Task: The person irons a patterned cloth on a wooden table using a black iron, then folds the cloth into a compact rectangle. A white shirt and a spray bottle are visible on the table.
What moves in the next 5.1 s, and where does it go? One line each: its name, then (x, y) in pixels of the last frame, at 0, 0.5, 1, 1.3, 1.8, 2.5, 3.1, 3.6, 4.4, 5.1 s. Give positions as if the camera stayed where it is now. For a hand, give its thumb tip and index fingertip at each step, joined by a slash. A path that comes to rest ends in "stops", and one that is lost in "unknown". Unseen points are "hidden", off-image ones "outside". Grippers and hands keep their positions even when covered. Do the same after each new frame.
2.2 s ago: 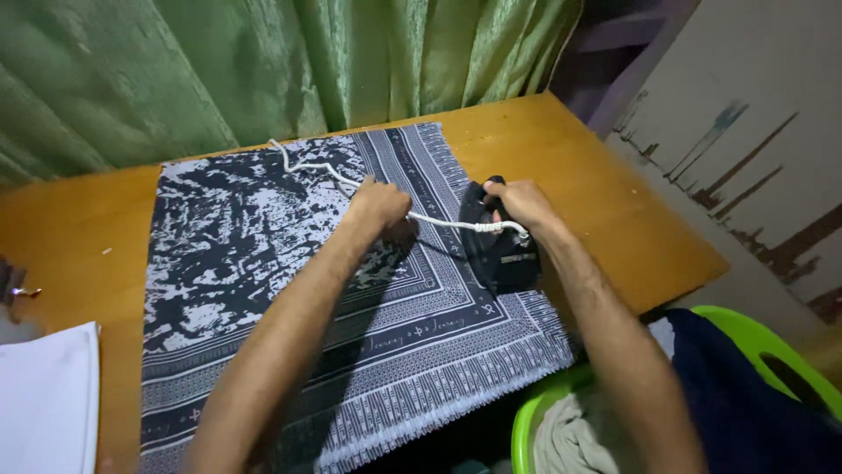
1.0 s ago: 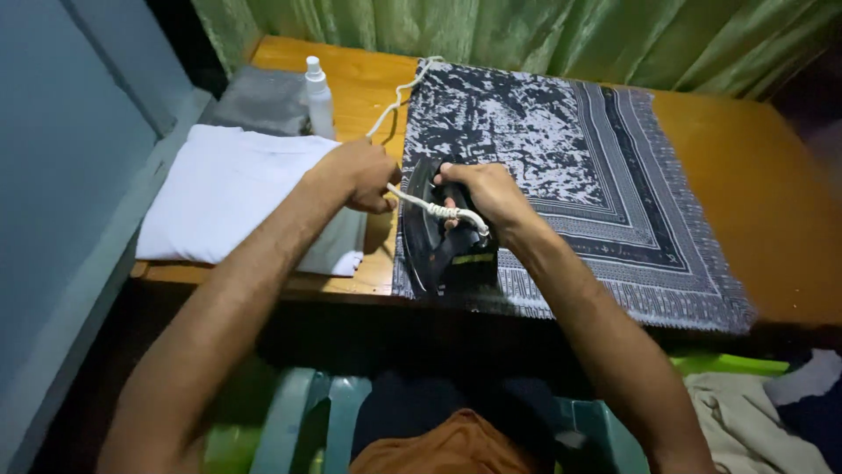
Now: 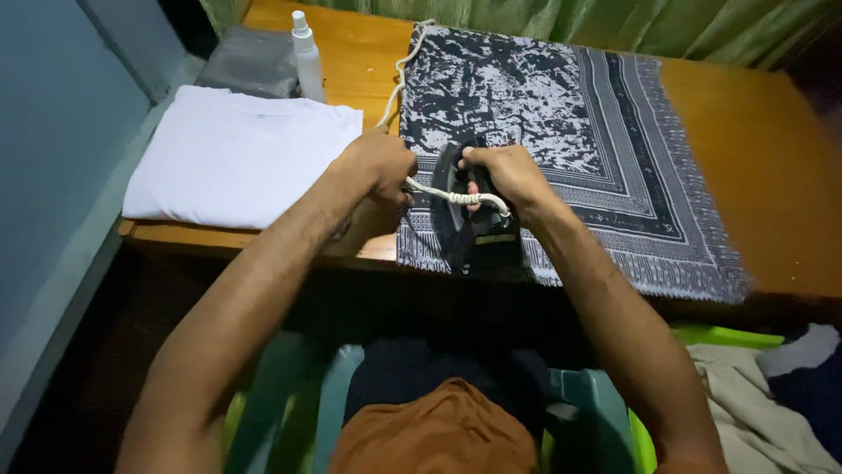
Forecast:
black iron with white cord: (474, 213) (535, 218) (574, 222) (551, 221) (487, 207) (451, 204) (528, 204) (502, 198) (556, 206) (562, 208)
black and white patterned cloth: (553, 161) (553, 161) (593, 157) (585, 155) (562, 157) (549, 149) stops
left hand: (409, 203)/(398, 178) (458, 210)/(452, 183) (499, 213)/(497, 190) (480, 213)/(481, 189) (429, 197)/(426, 176) (403, 213)/(398, 185) (444, 197)/(440, 190) (440, 186)/(445, 187) (477, 184)/(468, 190) (475, 185)/(466, 195)
right hand: (462, 155)/(459, 169) (527, 162)/(523, 176) (575, 171)/(568, 184) (554, 169)/(549, 183) (481, 153)/(476, 167) (444, 149)/(441, 163) (518, 144)/(515, 158) (495, 143)/(492, 157) (550, 148)/(545, 165) (563, 153)/(557, 168)

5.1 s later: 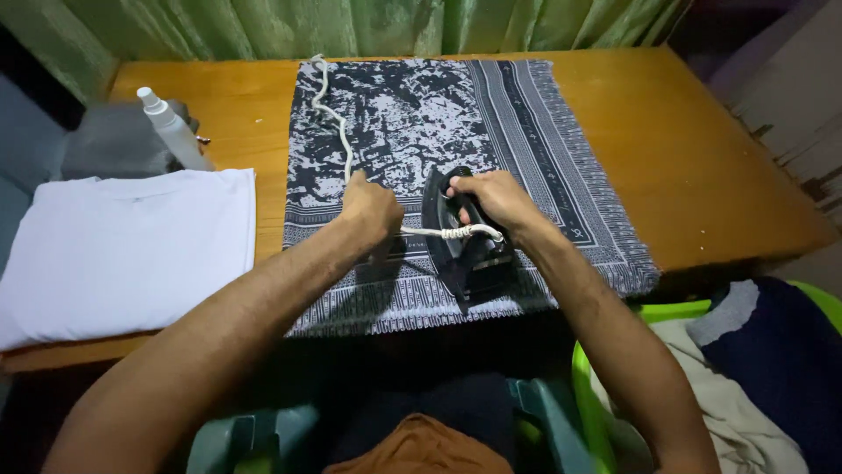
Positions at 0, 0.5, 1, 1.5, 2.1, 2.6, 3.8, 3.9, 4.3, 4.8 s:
black iron with white cord: (466, 237) (492, 238) (525, 241) (563, 247) (614, 251) (639, 245) (373, 58) (349, 64) (279, 55) (252, 61)
left hand: (382, 224)/(378, 233) (422, 212)/(416, 223) (472, 194)/(462, 199) (529, 192)/(519, 202) (553, 201)/(548, 207) (571, 179)/(563, 187) (262, 96)/(228, 59) (242, 93)/(201, 55) (161, 78)/(149, 68) (153, 102)/(142, 83)
right hand: (454, 183)/(453, 198) (487, 182)/(485, 197) (531, 181)/(527, 197) (580, 193)/(571, 207) (630, 193)/(619, 207) (654, 184)/(644, 197) (301, 93)/(326, 38) (270, 86)/(298, 38) (208, 86)/(218, 38) (189, 91)/(188, 47)

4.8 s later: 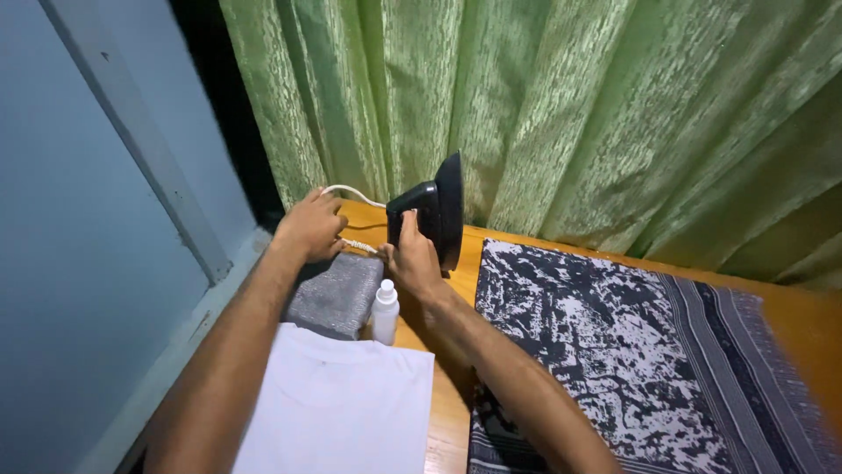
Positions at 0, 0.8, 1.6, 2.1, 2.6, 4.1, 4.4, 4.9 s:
black iron with white cord: (430, 215) (407, 214) (402, 215) (411, 221) stops
black and white patterned cloth: (625, 369) (625, 369) (625, 369) (625, 369) (625, 369) (625, 369) (641, 376) (629, 370)
left hand: (346, 246)/(342, 227) (356, 259)/(356, 241) (349, 269)/(347, 250) (442, 307)/(438, 294) outside outside outside outside
right hand: (384, 248)/(401, 214) (381, 248)/(378, 220) (411, 267)/(402, 244) (483, 329)/(488, 299) outside outside outside outside

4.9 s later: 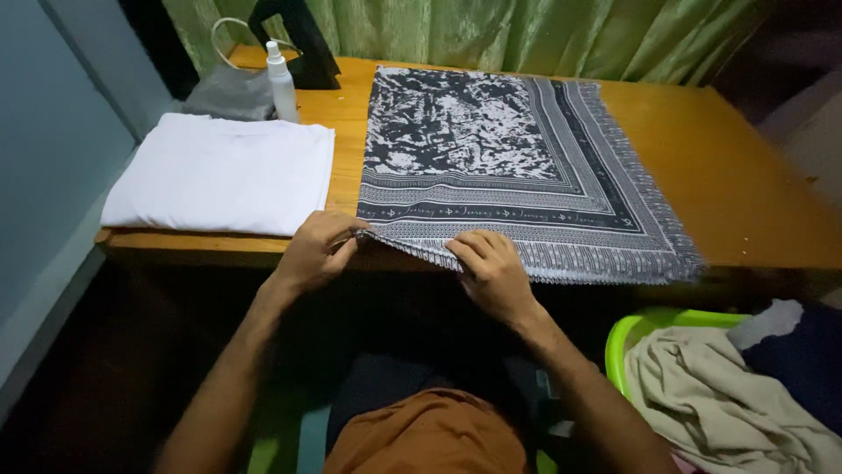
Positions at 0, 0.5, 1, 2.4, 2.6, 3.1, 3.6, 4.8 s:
black and white patterned cloth: (510, 174) (496, 175) (476, 181) (500, 171) (501, 172) (505, 173) (500, 175) (516, 174)
left hand: (357, 240)/(370, 230) (442, 273)/(455, 262) (533, 264)/(549, 251) (377, 266)/(381, 259) (375, 269)/(380, 262) (371, 267)/(375, 260) (358, 266)/(365, 257) (457, 229)/(488, 207)
right hand: (457, 270)/(448, 245) (552, 263)/(543, 258) (624, 274)/(615, 257) (560, 268)/(553, 265) (504, 270)/(497, 264) (420, 265)/(413, 260) (464, 266)/(452, 264) (552, 279)/(553, 256)

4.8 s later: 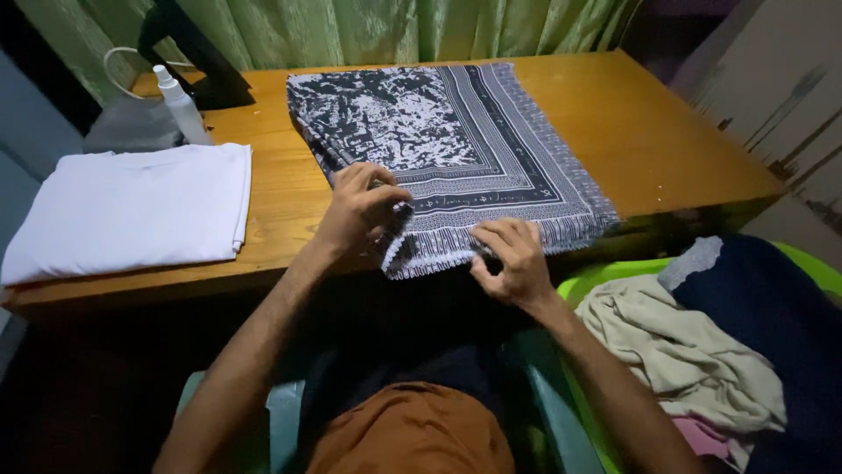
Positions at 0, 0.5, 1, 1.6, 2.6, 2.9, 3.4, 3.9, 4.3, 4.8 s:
black and white patterned cloth: (447, 161) (446, 152) (451, 153) (450, 147) (420, 164) (426, 162) (421, 166) (417, 163) (415, 163) (439, 159)
left hand: (381, 224)/(403, 198) (438, 203)/(447, 193) (426, 182)/(444, 162) (432, 187)/(439, 159) (328, 240)/(335, 211) (357, 235)/(349, 222) (322, 257)/(314, 248) (304, 258)/(310, 244) (278, 250)/(282, 237) (346, 176)/(355, 161)
right hand: (475, 257)/(470, 234) (425, 204)/(423, 183) (454, 185)/(448, 177) (440, 193)/(442, 179) (330, 242)/(329, 220) (355, 239)/(358, 211) (332, 270)/(337, 236) (313, 275)/(315, 246) (308, 274)/(316, 234) (479, 190)/(454, 178)

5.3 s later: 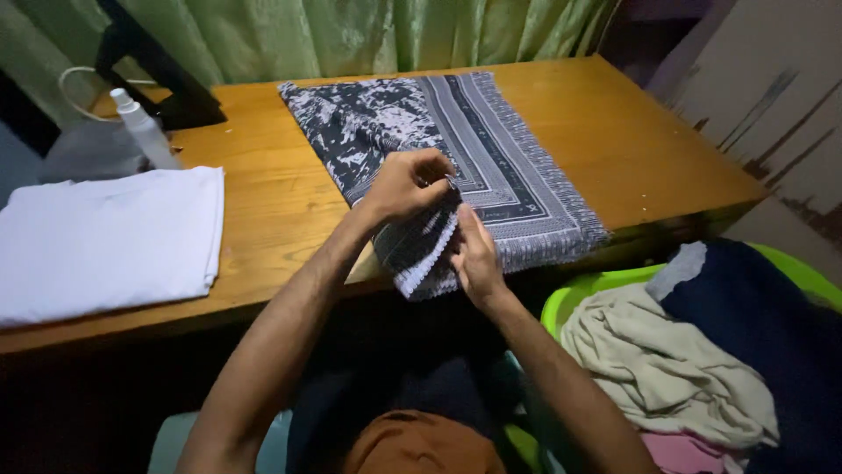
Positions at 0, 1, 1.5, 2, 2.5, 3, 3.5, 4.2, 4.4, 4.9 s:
black and white patterned cloth: (441, 165) (459, 164) (461, 167) (454, 163) (457, 167) (455, 162) (454, 162) (454, 161) (462, 162) (447, 150)
left hand: (448, 186)/(452, 174) (540, 208)/(549, 203) (556, 223)/(559, 220) (560, 217)/(563, 214) (560, 221)/(564, 219) (561, 214)/(562, 204) (561, 211)/(561, 192) (541, 207)/(538, 200) (528, 185)/(533, 176) (517, 144)/(518, 127)
right hand: (457, 204)/(449, 197) (536, 215)/(539, 216) (552, 232)/(554, 231) (608, 225)/(639, 228) (593, 231)/(602, 227) (568, 220)/(577, 200) (555, 218)/(562, 206) (584, 207)/(581, 197) (602, 178)/(597, 169) (578, 131)/(572, 134)

